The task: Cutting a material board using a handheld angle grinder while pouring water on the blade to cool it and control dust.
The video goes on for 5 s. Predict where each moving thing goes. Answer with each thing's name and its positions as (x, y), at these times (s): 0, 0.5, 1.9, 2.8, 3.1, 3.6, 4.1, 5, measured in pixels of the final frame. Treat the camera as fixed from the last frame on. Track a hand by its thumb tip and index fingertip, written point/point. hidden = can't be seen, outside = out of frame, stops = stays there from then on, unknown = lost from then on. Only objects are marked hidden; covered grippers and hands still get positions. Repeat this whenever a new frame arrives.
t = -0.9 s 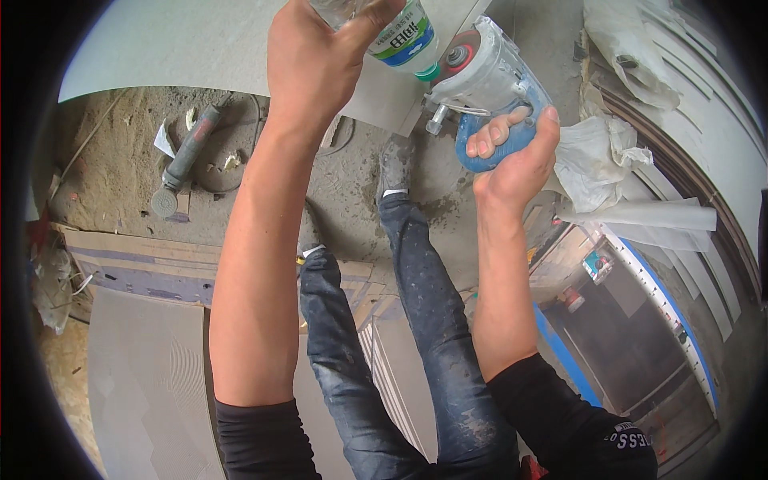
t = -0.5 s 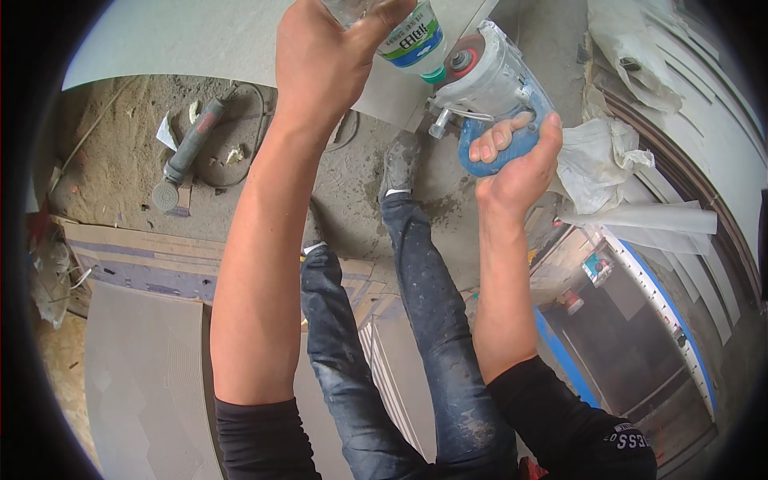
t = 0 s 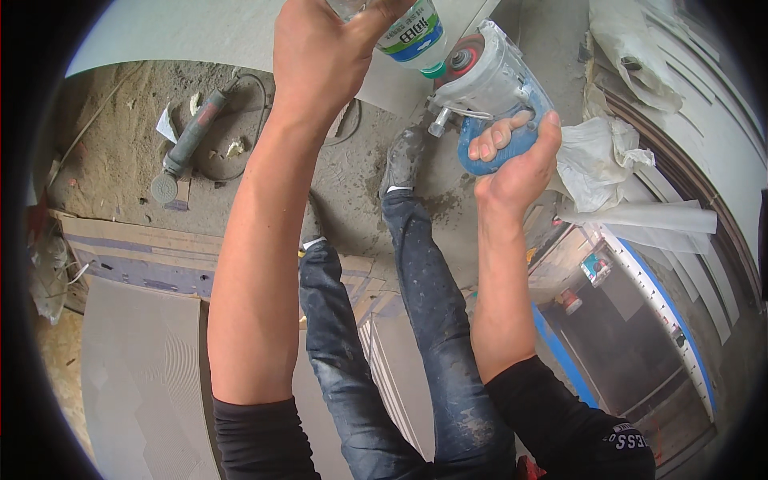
clear plastic water bottle with green cap: (389, 17) (384, 24) (360, 46) (354, 56) (348, 58) (338, 58) (295, 64) (220, 173)
handheld circular cutter with blue handle and red blade: (493, 96) (490, 102) (476, 118) (468, 127) (467, 128) (462, 127) (461, 127) (504, 128)
left hand: outside outside (396, 15)/(363, 23) (384, 30)/(354, 32) (378, 29)/(348, 32) (371, 27)/(342, 27) (315, 41)/(295, 34) (194, 142)/(224, 123)
right hand: (557, 118)/(521, 120) (553, 124)/(517, 125) (542, 141)/(504, 141) (537, 151)/(497, 151) (536, 153)/(495, 152) (533, 153)/(491, 152) (529, 150)/(487, 152) (583, 154)/(548, 145)

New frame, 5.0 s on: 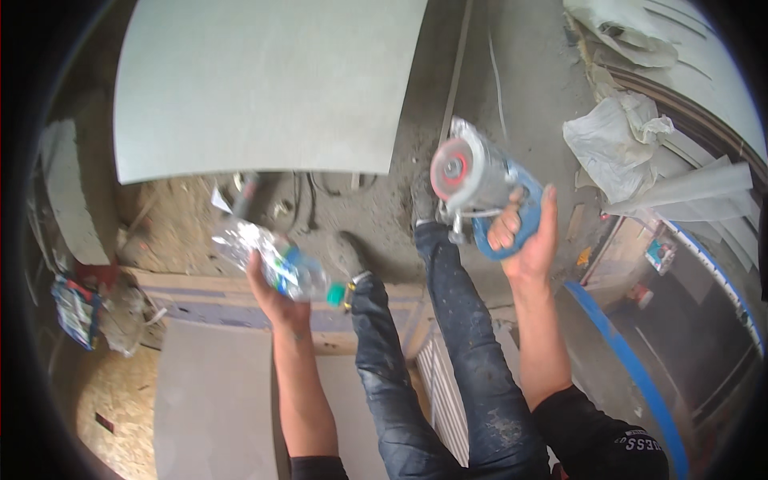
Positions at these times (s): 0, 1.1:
clear plastic water bottle with green cap: (276, 264) (326, 345)
handheld circular cutter with blue handle and red blade: (480, 187) (627, 168)
left hand: (253, 248)/(271, 229) (317, 300)/(332, 305)
right hand: (563, 187)/(524, 191) (657, 171)/(639, 183)

